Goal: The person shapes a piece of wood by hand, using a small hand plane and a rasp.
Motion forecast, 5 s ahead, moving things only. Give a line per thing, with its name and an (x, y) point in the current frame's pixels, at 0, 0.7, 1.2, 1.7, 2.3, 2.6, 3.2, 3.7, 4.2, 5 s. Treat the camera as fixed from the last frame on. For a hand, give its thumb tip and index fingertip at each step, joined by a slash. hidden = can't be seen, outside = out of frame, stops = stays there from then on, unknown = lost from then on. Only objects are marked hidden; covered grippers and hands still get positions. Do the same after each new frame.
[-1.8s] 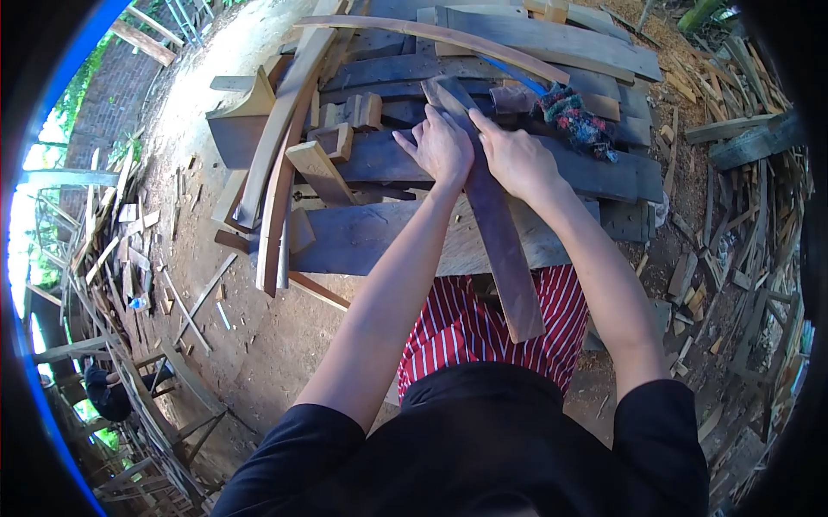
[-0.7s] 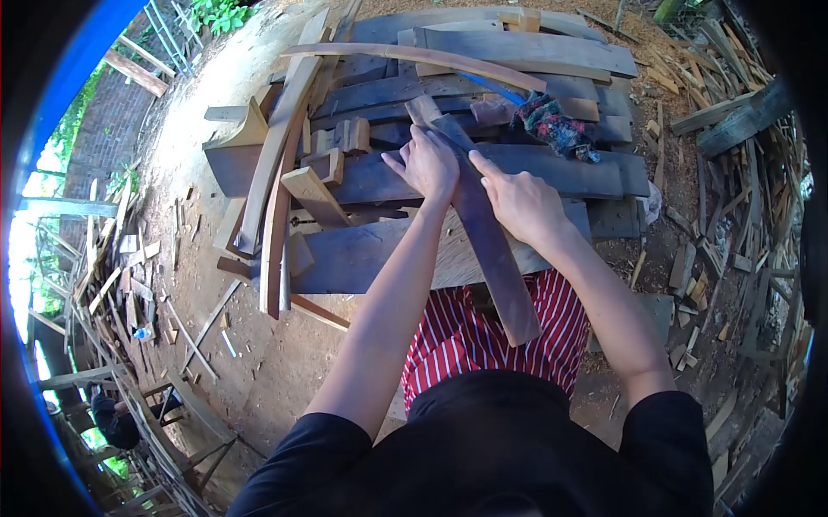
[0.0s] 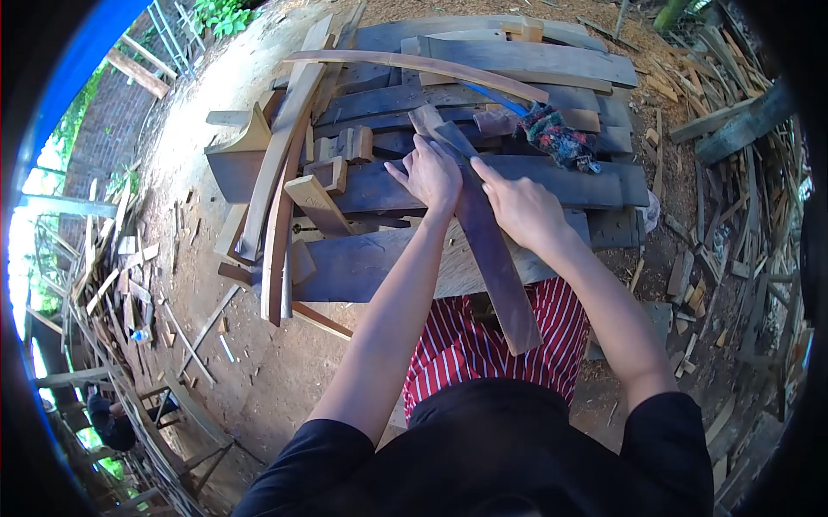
flat metal rasp with handle: (466, 150) (463, 150) (469, 156) (472, 160) (505, 166) (536, 194) (478, 186) (459, 148) (467, 170) (452, 134)
left hand: (433, 146)/(420, 142) (432, 145)/(418, 140) (432, 140)/(414, 137) (438, 145)/(413, 125) (464, 154)/(416, 129) (463, 150)/(409, 130) (433, 147)/(422, 129) (429, 147)/(413, 126) (427, 145)/(407, 128) (431, 148)/(408, 131)
right hand: (489, 190)/(482, 169) (488, 187)/(477, 160) (489, 197)/(480, 171) (494, 200)/(485, 173) (522, 200)/(513, 173) (555, 227)/(547, 197) (503, 216)/(496, 192) (478, 177)/(471, 155) (489, 207)/(481, 182) (469, 165)/(462, 143)

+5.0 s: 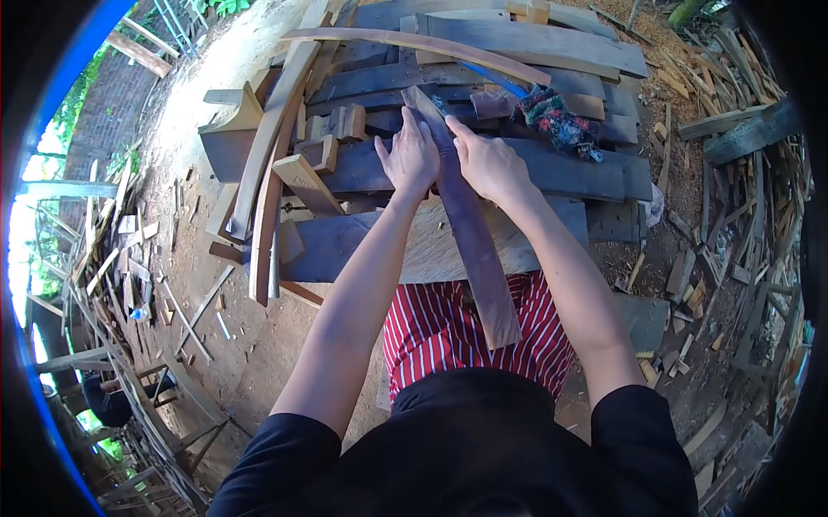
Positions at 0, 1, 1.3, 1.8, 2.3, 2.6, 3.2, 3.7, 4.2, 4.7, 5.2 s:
flat metal rasp with handle: (445, 114) (447, 119) (447, 120) (455, 135) (452, 132) (448, 128) (441, 113) (452, 134) (472, 170) (478, 192) (466, 166)
right hand: (462, 147)/(456, 124) (463, 150)/(456, 126) (469, 158)/(461, 134) (476, 170)/(470, 147) (472, 164)/(463, 137) (467, 158)/(458, 132) (463, 147)/(456, 128) (474, 175)/(469, 148) (502, 211)/(495, 180) (493, 232)/(487, 198) (487, 209)/(480, 177)

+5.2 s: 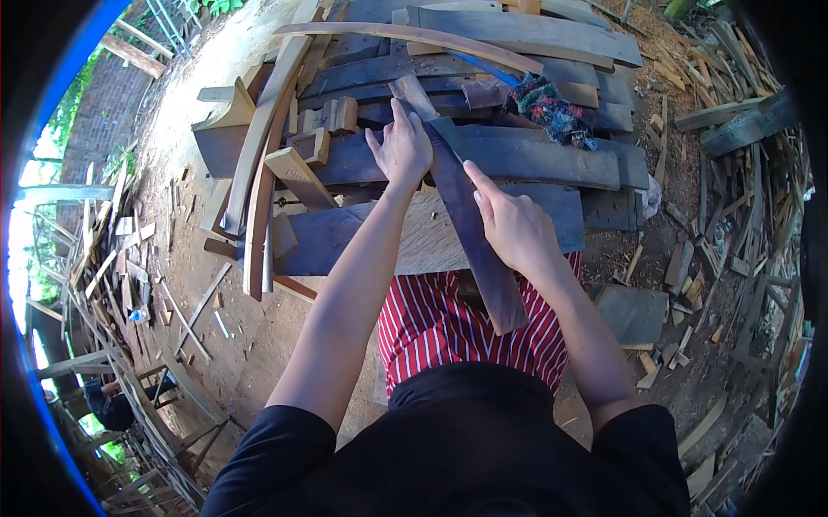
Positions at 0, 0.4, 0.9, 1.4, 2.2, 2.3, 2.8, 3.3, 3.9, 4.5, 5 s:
short flat wooden slat: (459, 200) (460, 204) (446, 204) (169, 58) (363, 221) (372, 204) (423, 143) (424, 131) (421, 126) (421, 121) (410, 107)
flat metal rasp with handle: (458, 154) (459, 153) (551, 222) (600, 212) (563, 217) (556, 218) (514, 222) (466, 235) (459, 184) (462, 196) (445, 167)
left hand: (414, 117)/(391, 101) (412, 118)/(389, 103) (390, 90)/(385, 88) (123, 105)/(101, 114) (385, 246)/(354, 242) (408, 214)/(376, 205) (456, 211)/(415, 169) (415, 138)/(406, 117) (416, 141)/(402, 116) (411, 134)/(398, 113) (407, 129)/(392, 108)
right hand: (479, 197)/(472, 165) (485, 196)/(477, 163) (565, 271)/(562, 237) (603, 259)/(602, 223) (570, 261)/(571, 226) (566, 265)/(564, 230) (528, 267)/(525, 233) (482, 281)/(481, 240) (481, 222)/(475, 194) (484, 239)/(476, 211) (468, 208)/(462, 176)

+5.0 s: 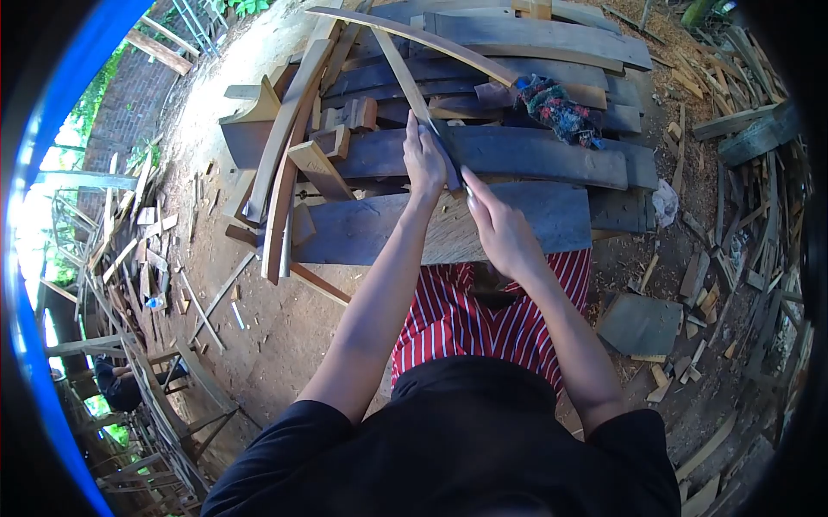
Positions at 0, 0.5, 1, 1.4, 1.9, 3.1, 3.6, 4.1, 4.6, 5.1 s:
short flat wooden slat: (417, 102) (414, 101) (416, 106) (411, 103) (415, 106) (384, 116) (384, 116) (384, 116) (390, 114) (414, 122)
flat metal rasp with handle: (454, 162) (458, 170) (439, 120) (436, 116) (489, 229) (523, 179) (521, 182) (521, 181) (527, 183) (520, 197)
long thin curved wooden strip: (420, 36) (420, 36) (420, 36) (420, 36) (420, 36) (419, 31) (484, 35) (545, 79) stops
left hand: (422, 127)/(408, 108) (421, 126)/(409, 107) (422, 126)/(411, 110) (422, 126)/(409, 108) (416, 127)/(413, 110) (488, 68)/(494, 57) (562, 105)/(571, 95) (465, 78)/(452, 51) (418, 116)/(370, 103) (407, 97)/(400, 86)
right hand: (474, 200)/(470, 171) (477, 195)/(470, 165) (460, 152)/(454, 130) (455, 142)/(450, 123) (516, 271)/(507, 237) (537, 223)/(535, 191) (536, 224)/(533, 190) (534, 224)/(534, 190) (537, 223)/(537, 193) (531, 235)/(532, 201)

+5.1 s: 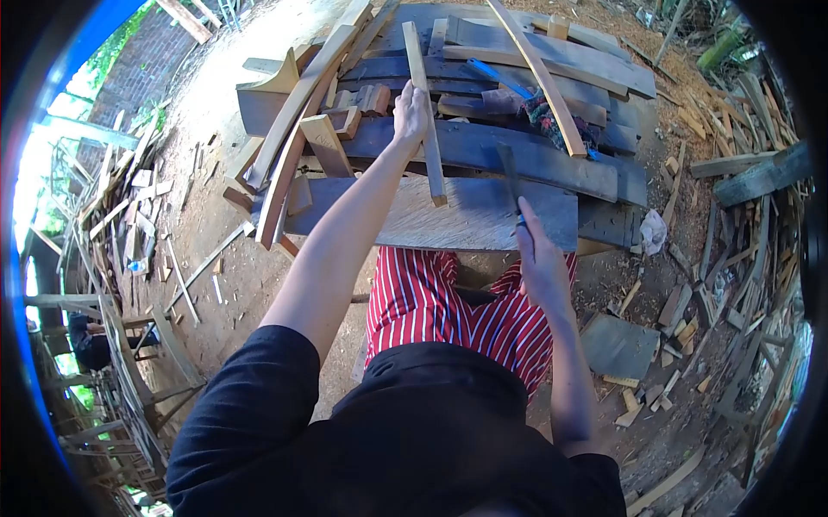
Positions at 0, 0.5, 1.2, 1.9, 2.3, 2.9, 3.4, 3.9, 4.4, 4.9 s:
flat metal rasp with handle: (515, 191) (451, 185) (450, 167) (447, 150) (451, 153) (454, 163) (456, 183) (459, 206) (451, 164) (454, 183)
right hand: (521, 228)/(525, 198) (466, 229)/(460, 202) (462, 207)/(458, 182) (463, 172)/(454, 159) (467, 176)/(463, 158) (475, 191)/(467, 177) (471, 220)/(462, 196) (475, 249)/(466, 219) (464, 197)/(455, 175) (468, 220)/(462, 194)

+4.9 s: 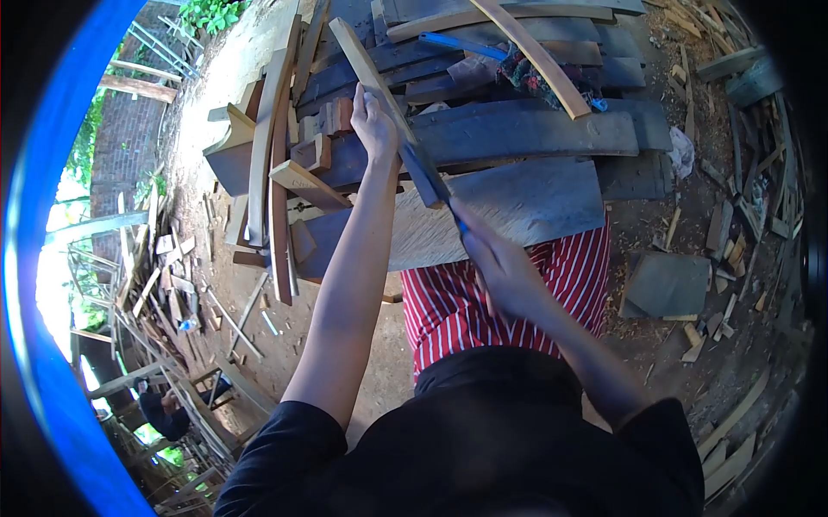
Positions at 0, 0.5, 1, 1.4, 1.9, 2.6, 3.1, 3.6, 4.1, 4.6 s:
flat metal rasp with handle: (444, 195) (435, 178) (440, 182) (435, 179) (420, 155) (421, 161) (395, 115) (381, 89) (392, 114) (384, 96)
right hand: (469, 235)/(457, 203) (458, 224)/(451, 187) (466, 235)/(457, 197) (457, 232)/(450, 194) (446, 201)/(437, 164) (449, 198)/(436, 163) (419, 144)/(409, 118) (408, 119)/(400, 99) (419, 152)/(408, 124) (403, 118)/(393, 96)

